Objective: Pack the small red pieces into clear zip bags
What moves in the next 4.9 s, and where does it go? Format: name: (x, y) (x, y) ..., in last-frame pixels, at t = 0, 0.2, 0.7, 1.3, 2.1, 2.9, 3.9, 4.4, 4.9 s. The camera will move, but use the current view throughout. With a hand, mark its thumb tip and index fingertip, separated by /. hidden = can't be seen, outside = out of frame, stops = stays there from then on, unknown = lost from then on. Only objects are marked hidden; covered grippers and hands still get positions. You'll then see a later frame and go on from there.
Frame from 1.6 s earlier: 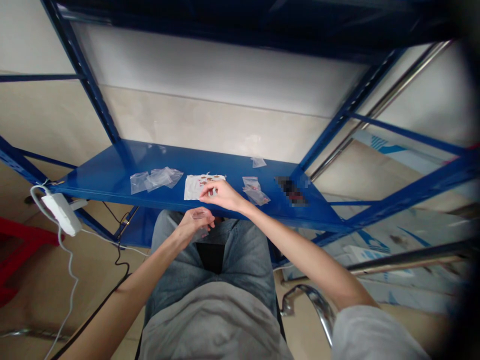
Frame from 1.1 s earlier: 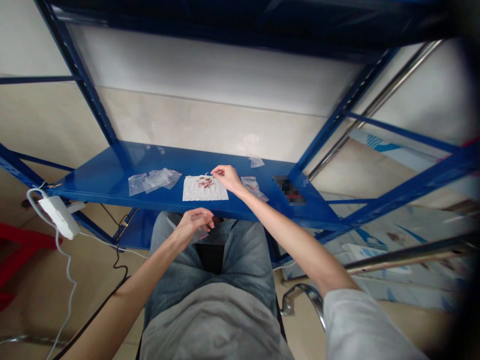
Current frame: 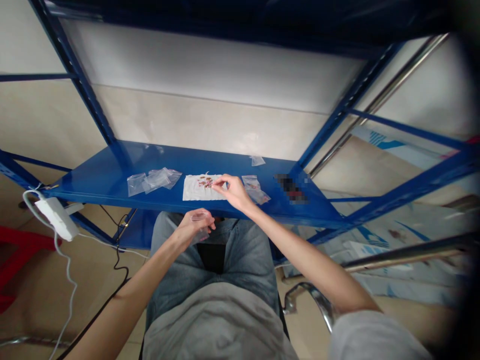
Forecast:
clear zip bag: (200, 228) (205, 233) (210, 243) (221, 231) (216, 231) (223, 234) (219, 234) (223, 241) (242, 229)
left hand: (215, 218)/(212, 221) (223, 231)/(221, 233) (229, 241)/(230, 239) (229, 239)/(232, 233) (213, 217)/(215, 225) (222, 224)/(222, 231) (217, 221)/(218, 230) (224, 229)/(222, 237) (227, 239)/(211, 252)
right hand: (213, 187)/(213, 187) (218, 222)/(217, 224) (221, 233)/(217, 233) (234, 219)/(234, 214) (229, 221)/(230, 226) (228, 224)/(231, 233) (228, 224)/(228, 233) (229, 229)/(230, 235) (249, 210)/(249, 217)

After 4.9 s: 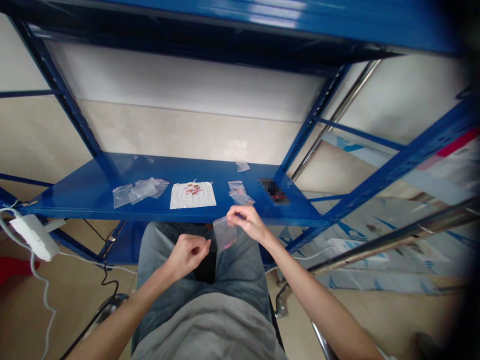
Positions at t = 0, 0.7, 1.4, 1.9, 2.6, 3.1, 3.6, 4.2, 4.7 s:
clear zip bag: (226, 233) (240, 197) stops
clear zip bag: hidden hidden (152, 180) (194, 239) hidden hidden hidden (184, 229) (180, 224)
left hand: (211, 244)/(196, 258) (193, 235)/(200, 237) (173, 208)/(171, 220) (190, 216)/(200, 218) (199, 238)/(204, 229) (200, 242)/(208, 238) (204, 248)/(208, 248) (194, 225)/(192, 227) (198, 219)/(192, 223)
right hand: (231, 214)/(232, 221) (206, 188)/(201, 187) (160, 175)/(160, 171) (203, 219)/(203, 219) (204, 243)/(194, 242) (200, 252)/(193, 248) (201, 257)/(197, 257) (206, 195)/(199, 194) (201, 188)/(199, 189)

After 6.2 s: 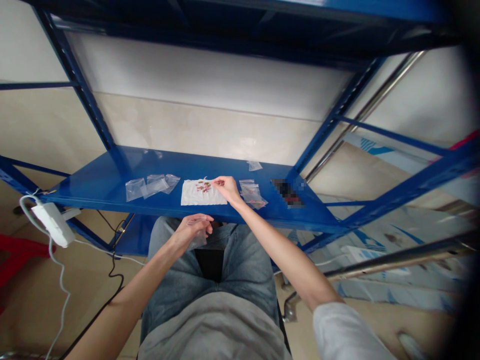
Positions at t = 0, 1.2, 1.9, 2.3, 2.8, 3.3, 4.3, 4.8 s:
left hand: (211, 219)/(213, 221) (209, 220)/(208, 225) (215, 229)/(213, 231) (209, 217)/(210, 220) (208, 218)/(208, 221) (203, 215)/(204, 214) (206, 215)/(207, 219) (211, 222)/(208, 226)
right hand: (211, 184)/(210, 184) (196, 213)/(196, 214) (210, 184)/(209, 185) (207, 184)/(207, 185) (201, 201)/(200, 202) (216, 189)/(212, 189) (208, 183)/(209, 185) (206, 184)/(209, 185)

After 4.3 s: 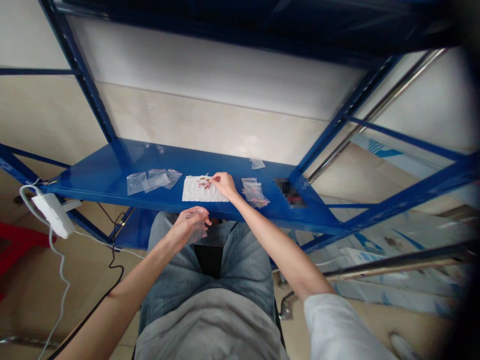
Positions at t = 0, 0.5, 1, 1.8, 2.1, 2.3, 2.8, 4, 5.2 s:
clear zip bag: (197, 228) (195, 230) (195, 232) (208, 257) (210, 253) (211, 250) (227, 232) (222, 215) (220, 216)
left hand: (208, 212)/(208, 215) (213, 219)/(209, 223) (211, 221)/(208, 223) (228, 250)/(229, 249) (229, 249)/(230, 246) (229, 244)/(230, 243) (229, 246)/(228, 245) (224, 231)/(221, 237) (226, 234)/(223, 238)
right hand: (210, 180)/(211, 181) (208, 180)/(211, 182) (207, 183)/(210, 180) (222, 230)/(223, 230) (221, 233)/(222, 234) (221, 234)/(220, 237) (236, 221)/(234, 219) (228, 227)/(226, 231) (228, 227)/(223, 228)

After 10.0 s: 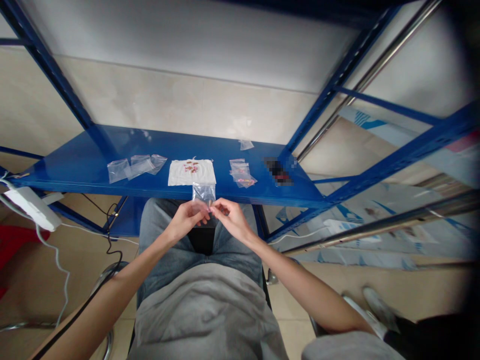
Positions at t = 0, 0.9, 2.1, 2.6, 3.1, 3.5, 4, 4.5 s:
clear zip bag: (203, 196) (204, 197) (207, 216) (206, 220) (205, 222) (202, 213) (206, 221) (245, 168)
left hand: (210, 211)/(210, 211) (212, 214)/(210, 213) (202, 203)/(202, 212) (207, 208)/(209, 217) (208, 208)/(206, 217) (199, 199)/(198, 210) (208, 210)/(210, 222) (196, 198)/(203, 213)
right hand: (212, 208)/(211, 212) (212, 206)/(211, 207) (216, 203)/(214, 212) (210, 209)/(212, 219) (209, 209)/(211, 218) (211, 204)/(212, 213) (213, 209)/(210, 217) (250, 157)/(250, 162)

